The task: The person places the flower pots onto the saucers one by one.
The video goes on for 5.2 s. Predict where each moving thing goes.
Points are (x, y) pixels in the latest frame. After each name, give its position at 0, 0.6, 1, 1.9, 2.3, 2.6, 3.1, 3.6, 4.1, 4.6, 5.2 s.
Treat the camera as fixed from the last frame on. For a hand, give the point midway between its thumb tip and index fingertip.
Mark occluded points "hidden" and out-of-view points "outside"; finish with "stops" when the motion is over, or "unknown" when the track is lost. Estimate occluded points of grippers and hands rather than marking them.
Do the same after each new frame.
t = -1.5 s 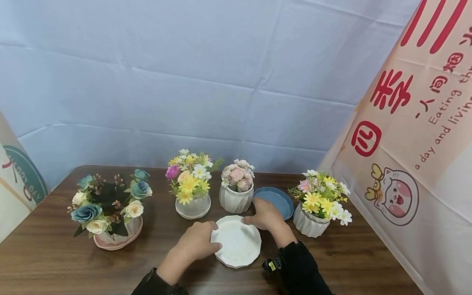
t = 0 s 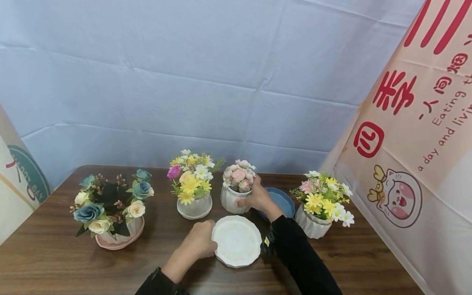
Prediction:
white pot with pale pink flowers: (237, 188) (237, 189) (237, 189) (238, 189) (239, 190) (240, 194) (242, 203) (242, 217) (239, 224) stops
right hand: (252, 188) (250, 188) (250, 188) (251, 187) (253, 187) (253, 192) (253, 203) (254, 218) (250, 227) stops

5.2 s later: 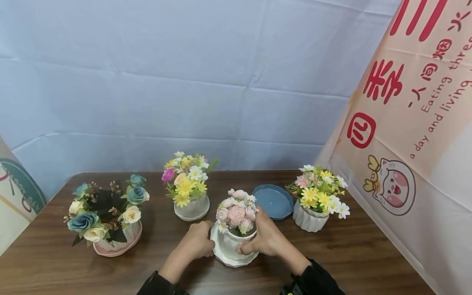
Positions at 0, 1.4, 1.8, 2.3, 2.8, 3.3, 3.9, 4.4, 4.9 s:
white saucer: (235, 243) (235, 220) (233, 214) (230, 209) (229, 206) stops
white pot with pale pink flowers: (236, 225) (235, 203) (232, 197) (230, 193) stops
left hand: (219, 235) (220, 219) (218, 214) (215, 209) (215, 209) (216, 208) (221, 212) (223, 217) (223, 233)
right hand: (250, 226) (248, 203) (244, 197) (243, 193) (242, 192) (242, 191) (249, 193) (258, 202) (266, 217)

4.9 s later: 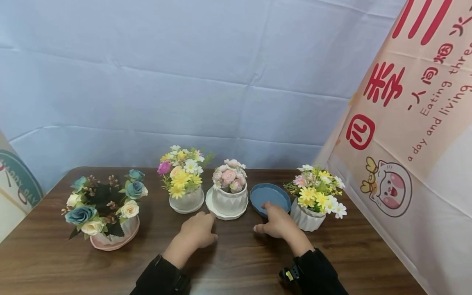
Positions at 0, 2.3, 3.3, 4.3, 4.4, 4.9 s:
left hand: (220, 230) (261, 221) (263, 211) (264, 207) stops
right hand: (263, 216) (317, 218) stops

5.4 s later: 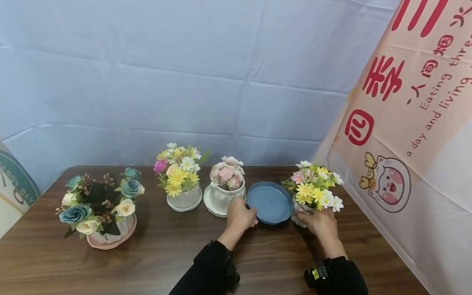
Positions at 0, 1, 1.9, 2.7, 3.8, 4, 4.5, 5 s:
blue saucer: (270, 202) (263, 230) (237, 246) (222, 251) stops
white ribbed pot with yellow, white and pink daisies: (313, 195) (312, 194) (312, 194) (311, 194) (311, 194) (311, 194) (307, 190) (302, 193)
left hand: (259, 209) (243, 228) (220, 236) (206, 239) stops
right hand: (312, 214) (314, 213) (313, 211) (313, 211) (312, 202) (310, 200) (306, 194) (301, 197)

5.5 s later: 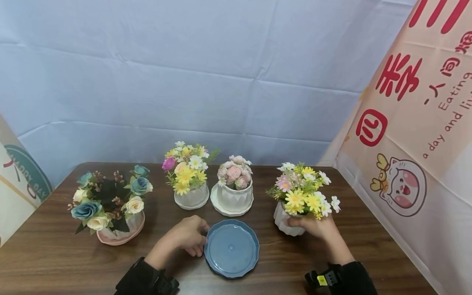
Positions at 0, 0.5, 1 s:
white ribbed pot with yellow, white and pink daisies: (299, 200) (286, 204) (277, 207)
right hand: (293, 205) (282, 209) (271, 217)

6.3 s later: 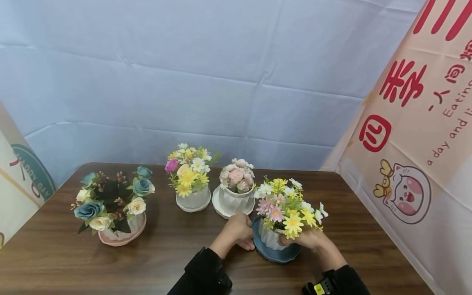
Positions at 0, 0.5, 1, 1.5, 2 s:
blue saucer: (277, 238) (283, 233) (288, 227) (290, 223) (290, 219)
left hand: (256, 232) (263, 228) (270, 222) (272, 218) (272, 215)

